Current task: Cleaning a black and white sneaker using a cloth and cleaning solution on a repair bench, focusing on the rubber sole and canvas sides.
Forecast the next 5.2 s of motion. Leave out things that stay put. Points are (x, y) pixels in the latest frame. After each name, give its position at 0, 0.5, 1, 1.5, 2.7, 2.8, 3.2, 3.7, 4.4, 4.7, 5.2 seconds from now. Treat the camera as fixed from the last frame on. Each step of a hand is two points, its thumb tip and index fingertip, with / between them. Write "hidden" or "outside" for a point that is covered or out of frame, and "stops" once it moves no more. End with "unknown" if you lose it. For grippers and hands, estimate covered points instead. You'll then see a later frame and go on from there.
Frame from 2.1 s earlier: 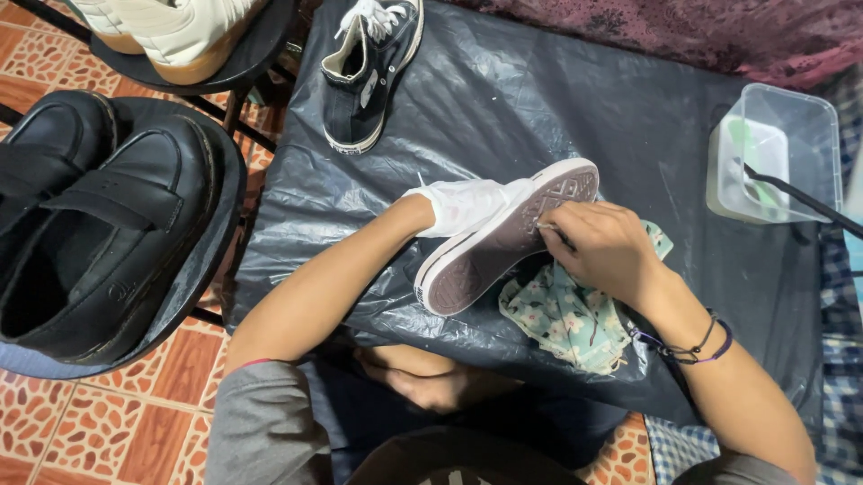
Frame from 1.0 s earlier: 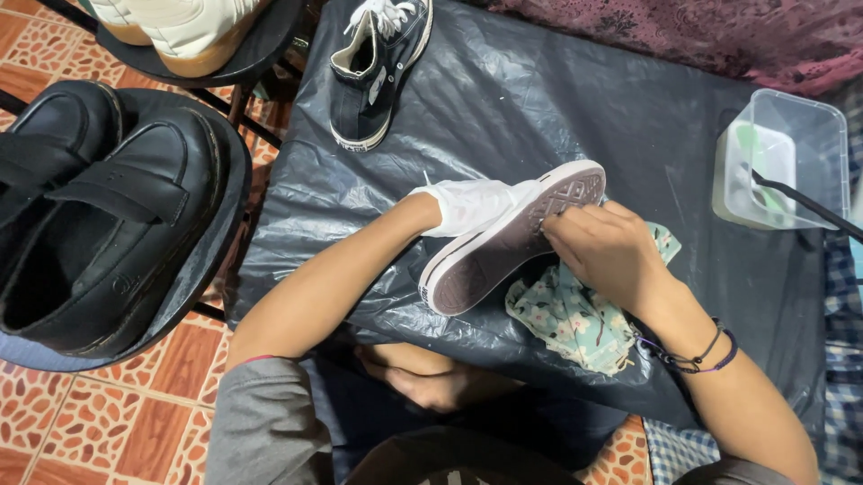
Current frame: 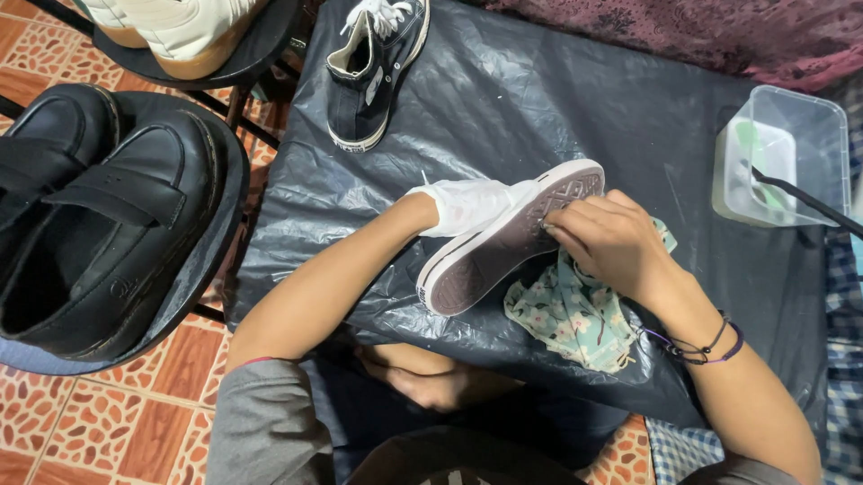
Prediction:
green floral cloth: (580, 307) (579, 307) (578, 307) (577, 308) (576, 307) (575, 307) (572, 308) (572, 301) (576, 284) (578, 281) (633, 270)
left hand: (544, 206)/(525, 220) (544, 205)/(525, 219) (543, 202)/(523, 219) (543, 199)/(521, 219) (545, 197)/(520, 222) (545, 196)/(519, 223) (541, 191)/(516, 220) (538, 187)/(515, 219) (543, 184)/(514, 220) (547, 188)/(517, 226) (546, 181)/(517, 223)
right hand: (547, 231)/(550, 225) (536, 234)/(537, 228) (539, 233)/(544, 227) (528, 246)/(535, 233) (541, 227)/(547, 215) (539, 229)/(545, 220) (538, 236)/(542, 222) (566, 216)/(564, 212) (603, 242)/(623, 174) (610, 275)/(654, 242) (722, 241)/(718, 248)

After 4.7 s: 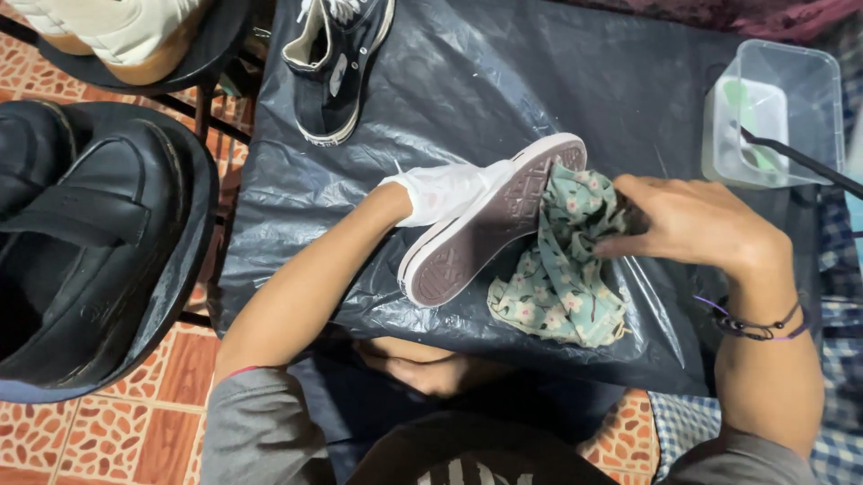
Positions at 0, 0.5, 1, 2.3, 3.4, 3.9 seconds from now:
green floral cloth: (566, 263) (623, 246) (586, 234) (594, 236) (588, 232) (596, 234)
right hand: (598, 255)/(641, 218) (712, 210)/(708, 218) (563, 222)/(561, 205) (551, 209)/(549, 201) (529, 227)/(515, 197) (539, 228)/(528, 196)

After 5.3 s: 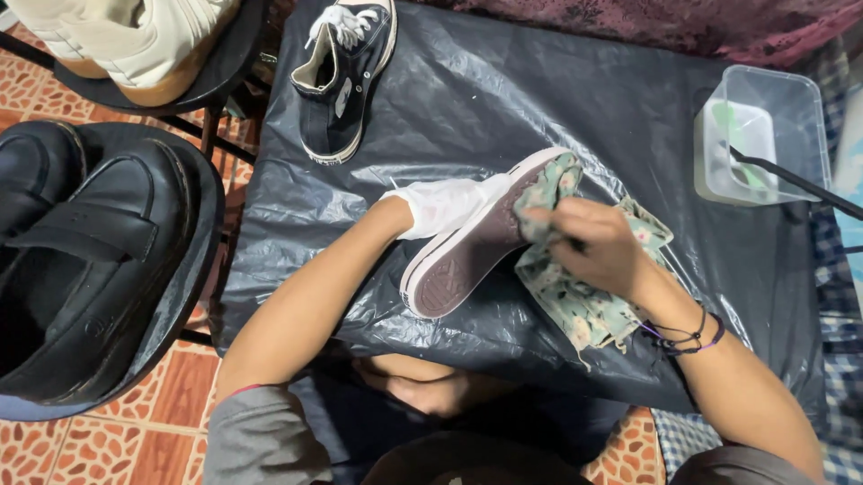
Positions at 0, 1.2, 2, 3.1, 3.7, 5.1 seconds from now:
green floral cloth: (589, 265) (597, 265) (582, 274) (581, 283) (584, 273) (586, 249)
right hand: (540, 248)/(541, 238) (552, 250)/(527, 231) (543, 262)/(515, 240) (554, 261)/(518, 242) (563, 236)/(544, 227) (577, 198)/(568, 188)

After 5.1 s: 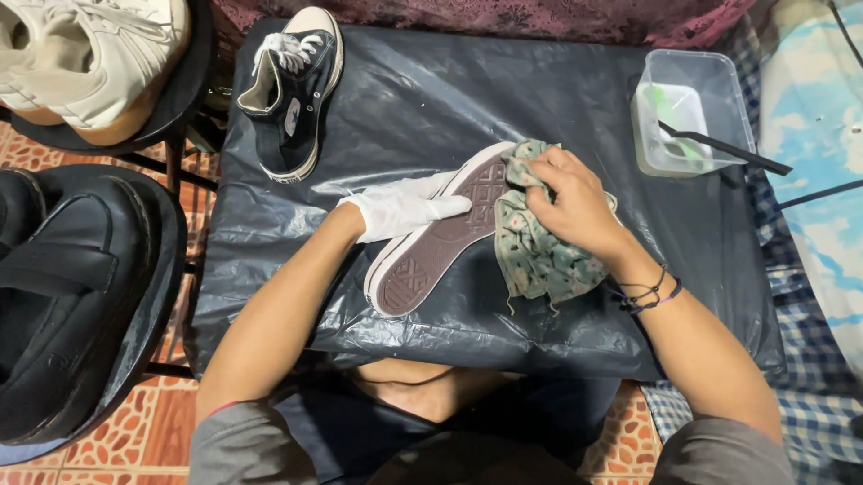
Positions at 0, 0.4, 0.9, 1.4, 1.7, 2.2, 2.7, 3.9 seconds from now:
right hand: (531, 188)/(522, 180) (533, 190)/(505, 171) (518, 183)/(521, 174) (521, 196)/(522, 170) (514, 204)/(520, 144) (522, 179)/(518, 170) (513, 183)/(516, 169) (508, 186)/(512, 180)

